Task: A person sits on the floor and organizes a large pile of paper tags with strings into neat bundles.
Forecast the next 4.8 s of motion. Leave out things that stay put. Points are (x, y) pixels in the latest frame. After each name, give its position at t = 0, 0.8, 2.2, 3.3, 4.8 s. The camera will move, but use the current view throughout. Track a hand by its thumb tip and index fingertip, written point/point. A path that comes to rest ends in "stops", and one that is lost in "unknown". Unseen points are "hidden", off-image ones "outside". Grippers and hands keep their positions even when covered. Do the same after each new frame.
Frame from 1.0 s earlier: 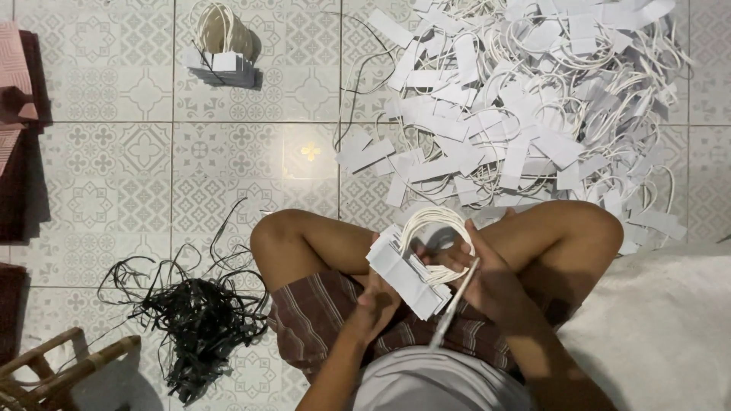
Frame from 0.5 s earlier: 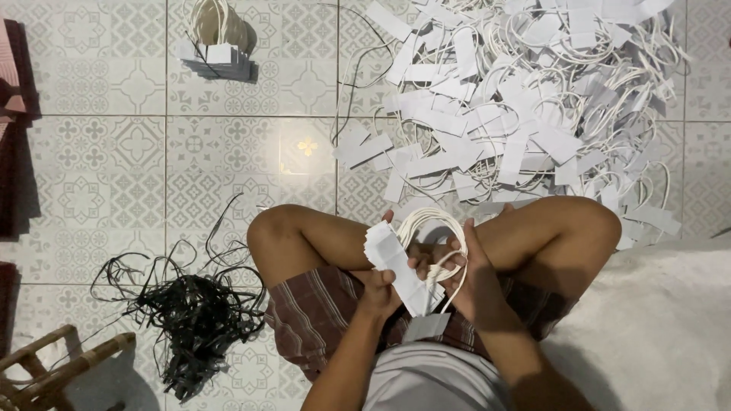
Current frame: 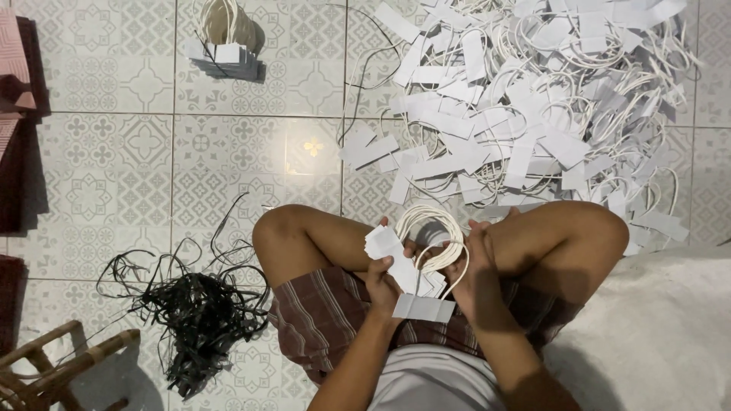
bundle of white paper tags with string loops: (413, 251) (401, 260) (396, 255) (411, 288) (350, 215)
white paper tag with string loop: (427, 297) (446, 304) hidden hidden hidden
left hand: (384, 263)/(394, 230) (382, 269)/(374, 219) (405, 301)/(394, 219) (441, 320)/(414, 206) (328, 215)/(331, 214)
right hand: (486, 217)/(468, 218) (468, 267)/(461, 248) (421, 325)/(438, 259) (399, 349)/(395, 300) (435, 215)/(425, 193)

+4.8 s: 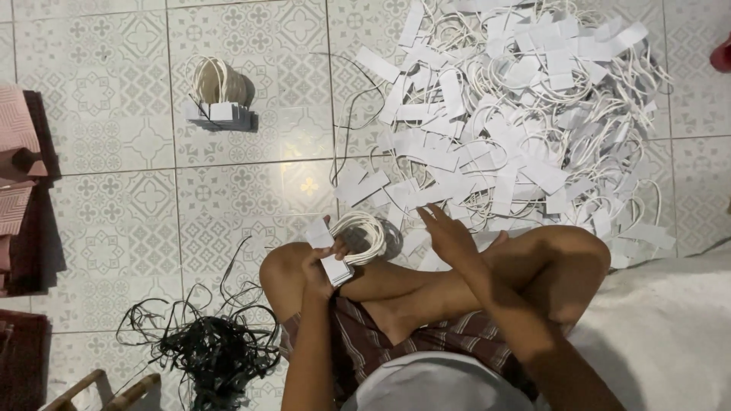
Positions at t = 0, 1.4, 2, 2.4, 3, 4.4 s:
bundle of white paper tags with string loops: (345, 244) (379, 265) (376, 271) (379, 303) (363, 287) (375, 280)
white paper tag with string loop: hidden (382, 269) (372, 280) hidden hidden hidden
left hand: (324, 246)/(327, 244) (340, 279)/(347, 221) (357, 290)/(348, 231) (362, 313)/(366, 244) (335, 290)/(336, 239) (359, 286)/(350, 236)
right hand: (431, 234)/(419, 212) (430, 261)/(432, 258) (418, 274)/(440, 245) (406, 288)/(401, 258) (425, 215)/(417, 212) (476, 205)/(479, 205)

